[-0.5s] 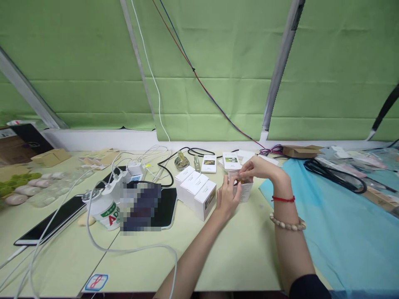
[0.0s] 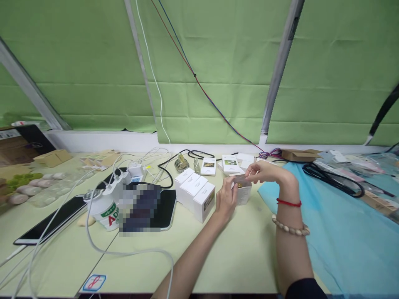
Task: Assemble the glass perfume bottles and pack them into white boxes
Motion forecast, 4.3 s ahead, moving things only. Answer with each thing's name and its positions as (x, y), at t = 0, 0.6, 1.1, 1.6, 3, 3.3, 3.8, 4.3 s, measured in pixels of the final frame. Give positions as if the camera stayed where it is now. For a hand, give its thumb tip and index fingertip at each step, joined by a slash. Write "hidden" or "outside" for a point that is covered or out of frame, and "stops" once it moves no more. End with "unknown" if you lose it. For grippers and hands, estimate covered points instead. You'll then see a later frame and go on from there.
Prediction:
left hand: (235, 185)/(234, 177) (237, 186)/(237, 180) (237, 185)/(237, 187) (225, 179)/(230, 182) (234, 182)/(238, 186) (229, 181)/(229, 179) (228, 180)/(232, 184) (229, 182)/(231, 180)

